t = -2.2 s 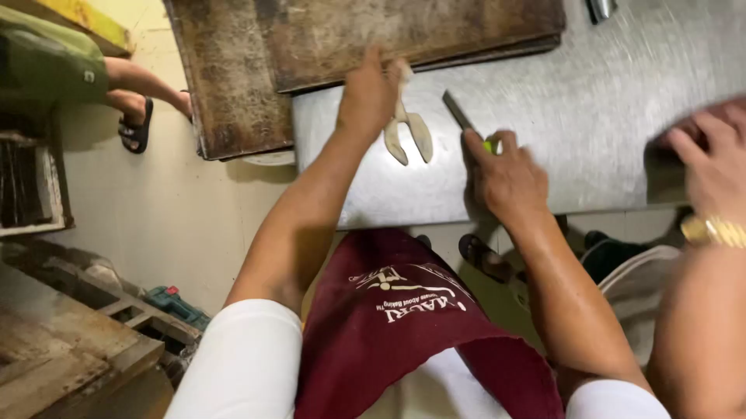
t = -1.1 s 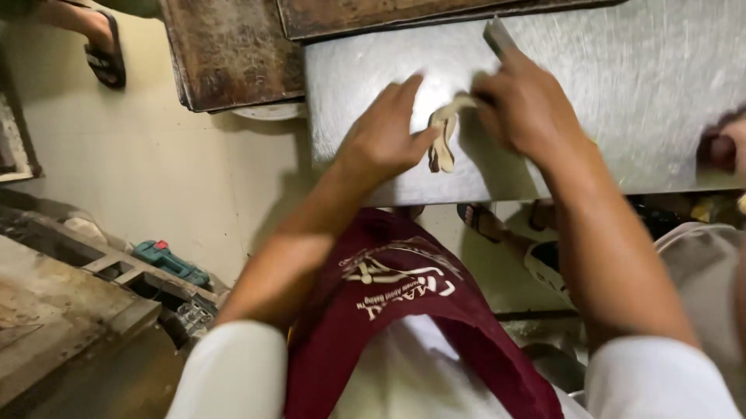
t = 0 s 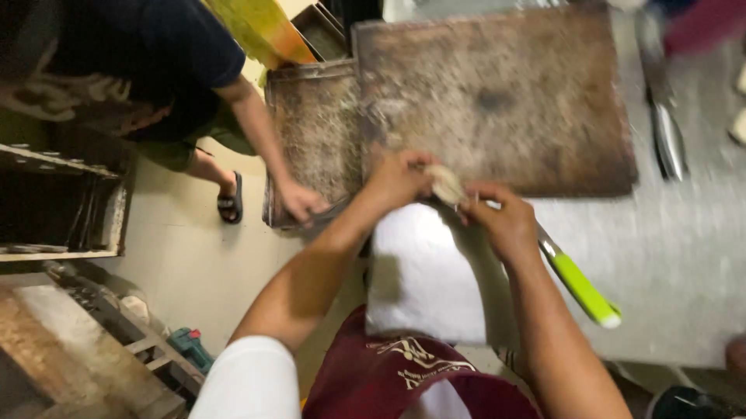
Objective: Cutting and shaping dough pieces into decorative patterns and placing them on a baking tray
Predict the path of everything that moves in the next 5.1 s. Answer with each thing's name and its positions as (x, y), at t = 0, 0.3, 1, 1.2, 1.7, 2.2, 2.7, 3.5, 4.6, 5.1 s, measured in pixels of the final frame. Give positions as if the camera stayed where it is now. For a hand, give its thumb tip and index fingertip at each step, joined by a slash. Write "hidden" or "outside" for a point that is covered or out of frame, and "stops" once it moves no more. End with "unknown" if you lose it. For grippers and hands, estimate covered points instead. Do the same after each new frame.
green-handled knife: (570, 275) (570, 275) (570, 275) (570, 275) (570, 275) (570, 275) (570, 275) (603, 292) (485, 321) (493, 325)
filled dough piece: (445, 185) (398, 57) (390, 61) (390, 61) (390, 61) (390, 61) (390, 61) (390, 61) hidden hidden
filled dough piece: hidden hidden hidden outside outside (610, 236) (478, 278) (494, 284) stops
filled dough piece: hidden hidden hidden hidden hidden (492, 231) (447, 234) stops
filled dough piece: hidden hidden hidden hidden hidden (485, 251) (427, 244) stops
left hand: (433, 179)/(435, 164) (388, 43)/(387, 39) (439, 137)/(438, 64) (499, 176)/(516, 122) (743, 105)/outside (498, 252)/(492, 219) (485, 319)/(490, 291) (494, 324)/(506, 282) (459, 309)/(477, 281) (473, 318)/(486, 288)
right hand: (464, 203)/(469, 190) (410, 70)/(413, 59) (535, 112)/(535, 103) outside outside (615, 243)/(610, 223) (500, 261)/(508, 249) (585, 298)/(583, 272) (484, 370)/(490, 315) (501, 373)/(498, 317)

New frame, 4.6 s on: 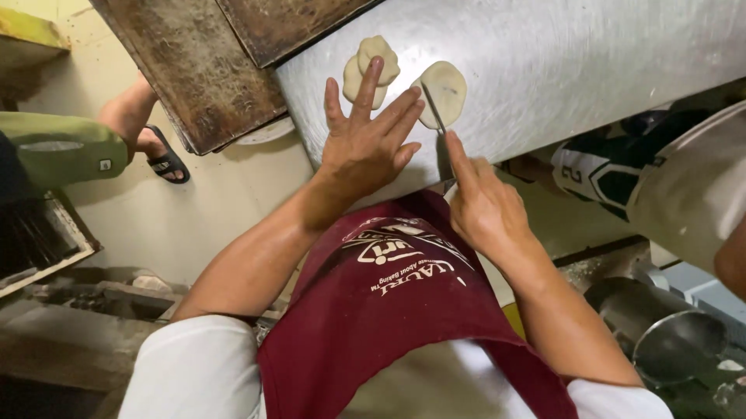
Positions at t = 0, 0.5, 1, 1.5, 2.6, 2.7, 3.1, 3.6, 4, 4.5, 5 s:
green-handled knife: (444, 142) (455, 142) (498, 87) (455, 150) (505, 60) (501, 40) (514, 24) stops
filled dough piece: (441, 94) (441, 94) (440, 93) (444, 93) (421, 70) (421, 74) (422, 72) (425, 100) (437, 119) (442, 117) (448, 122)
left hand: (417, 143)/(423, 100) (436, 145)/(437, 104) (415, 132)/(424, 124) (429, 119)/(422, 126) outside (413, 10)/(395, 6) (418, 121)/(406, 106) (429, 144)/(421, 126) (432, 136)/(417, 128) (445, 146)/(434, 130) (449, 102)/(440, 105)
right hand: (462, 194)/(452, 133) (481, 189)/(461, 132) (522, 126)/(510, 74) (496, 199)/(472, 151) (529, 101)/(505, 64) (514, 90)/(507, 46) (462, 92)/(464, 82) (440, 80)/(418, 45) (460, 126)/(457, 117) (461, 131)/(456, 119) (460, 140)/(462, 130)

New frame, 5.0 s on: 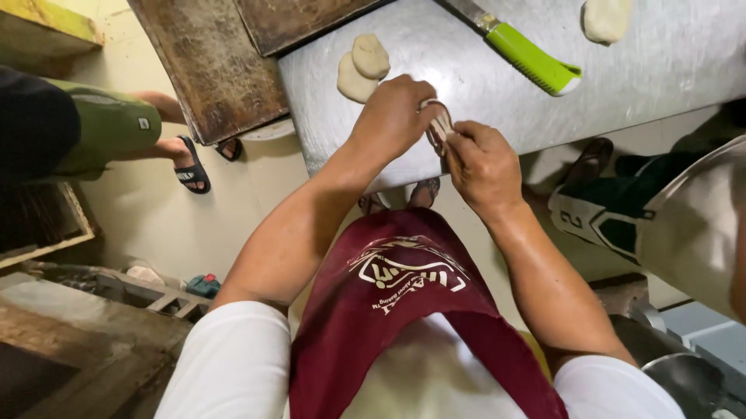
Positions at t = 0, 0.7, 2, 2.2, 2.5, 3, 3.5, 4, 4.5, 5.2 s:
green-handled knife: (507, 40) (507, 40) (507, 40) (507, 40) (507, 40) (507, 40) (485, 52) (430, 149) (451, 161) (474, 93)
filled dough piece: (437, 123) (413, 77) hidden hidden hidden hidden hidden hidden hidden hidden
filled dough piece: (369, 56) hidden (389, 75) (392, 74) (438, 92) (426, 94) (414, 96) (412, 103) (411, 109) (405, 80)
filled dough piece: (354, 79) hidden (364, 83) (369, 81) (340, 85) (334, 83) stops
left hand: (440, 105)/(432, 109) (388, 67)/(392, 59) (333, 99)/(305, 67) (381, 104)/(365, 56) (352, 102)/(329, 80) (444, 146)/(426, 121) (467, 157)/(435, 102) (407, 162)/(405, 120) (408, 156)/(396, 127) (381, 17)/(376, 14)
right hand: (448, 142)/(451, 133) (441, 89)/(439, 78) (384, 78)/(381, 56) (384, 92)/(376, 42) (449, 89)/(444, 71) (385, 77)/(377, 44) (506, 82)/(494, 37) (429, 188)/(420, 124) (444, 214)/(442, 154) (493, 128)/(467, 82)

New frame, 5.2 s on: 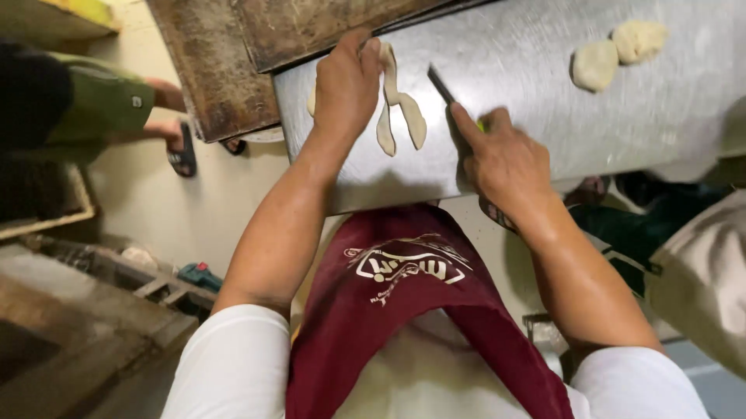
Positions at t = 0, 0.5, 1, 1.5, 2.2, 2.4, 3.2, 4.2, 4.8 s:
green-handled knife: (466, 119) (472, 63) (472, 63) (472, 63) (472, 63) (472, 63) (472, 63) (474, 72) (409, 168)
filled dough piece: (395, 102) (394, 107) (392, 132) (407, 159) outside outside hidden hidden hidden
filled dough piece: (314, 101) (314, 101) (314, 101) (314, 101) (314, 101) (314, 101) (363, 102) (372, 124) (374, 128)
left hand: (373, 41)/(371, 36) (387, 134)/(375, 126) (407, 176)/(379, 140) (404, 157)/(396, 138) outside outside (252, 1)/outside (418, 182)/(397, 124) (365, 169)/(359, 140)
right hand: (477, 159)/(454, 111) (428, 141)/(427, 129) (399, 78)/(379, 49) (425, 165)/(420, 161) outside outside (369, 113)/(373, 95) (469, 125)/(456, 75) (406, 215)/(388, 159)

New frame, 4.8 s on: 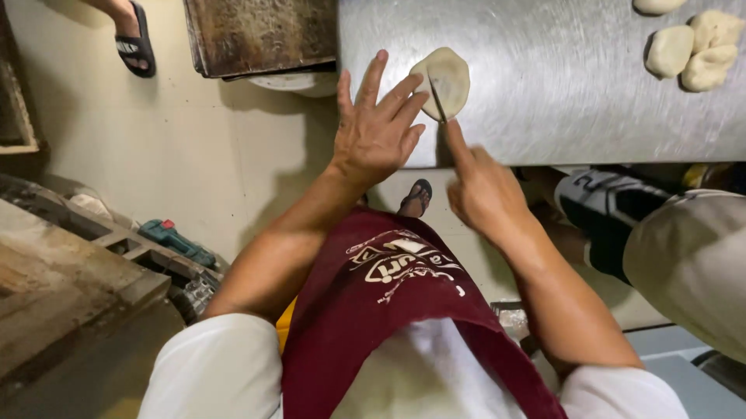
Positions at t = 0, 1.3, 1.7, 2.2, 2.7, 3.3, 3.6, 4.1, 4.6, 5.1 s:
green-handled knife: (450, 137) (538, 37) stops
filled dough piece: (441, 84) (430, 57) (428, 89) (433, 110) (457, 162) (519, 262) (553, 269) (532, 272) (522, 247) (607, 120)
left hand: (424, 128)/(423, 94) (407, 100)/(401, 77) (424, 132)/(416, 117) (440, 112)/(441, 96) (457, 161)/(458, 126) (528, 269)/(528, 255) (564, 283)/(563, 269) (545, 286)/(545, 269) (523, 259)/(517, 235) (606, 109)/(613, 71)
right hand: (458, 183)/(449, 121) (471, 92)/(469, 81) (471, 78)/(470, 89) (466, 128)/(459, 115) (486, 171)/(486, 157) (529, 284)/(538, 264) (557, 284)/(566, 266) (544, 287)/(544, 271) (540, 264)/(547, 243) (611, 132)/(630, 109)

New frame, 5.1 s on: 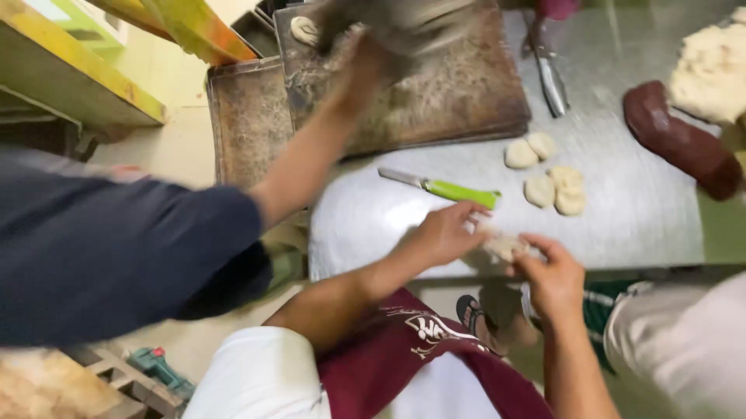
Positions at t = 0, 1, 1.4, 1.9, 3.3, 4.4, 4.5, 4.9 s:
green-handled knife: (441, 189) (441, 189) (441, 189) (441, 189) (407, 280) (474, 213) stops
filled dough piece: (570, 201) (570, 197) (560, 231) (399, 226) (395, 231) (389, 216) (386, 218) (384, 232)
right hand: (508, 255)/(519, 239) (564, 160)/(562, 150) (560, 233)/(569, 223) (407, 215)/(396, 210) (414, 315)/(405, 270) (444, 242)/(439, 223) (412, 246)/(413, 230) (398, 255)/(398, 245)

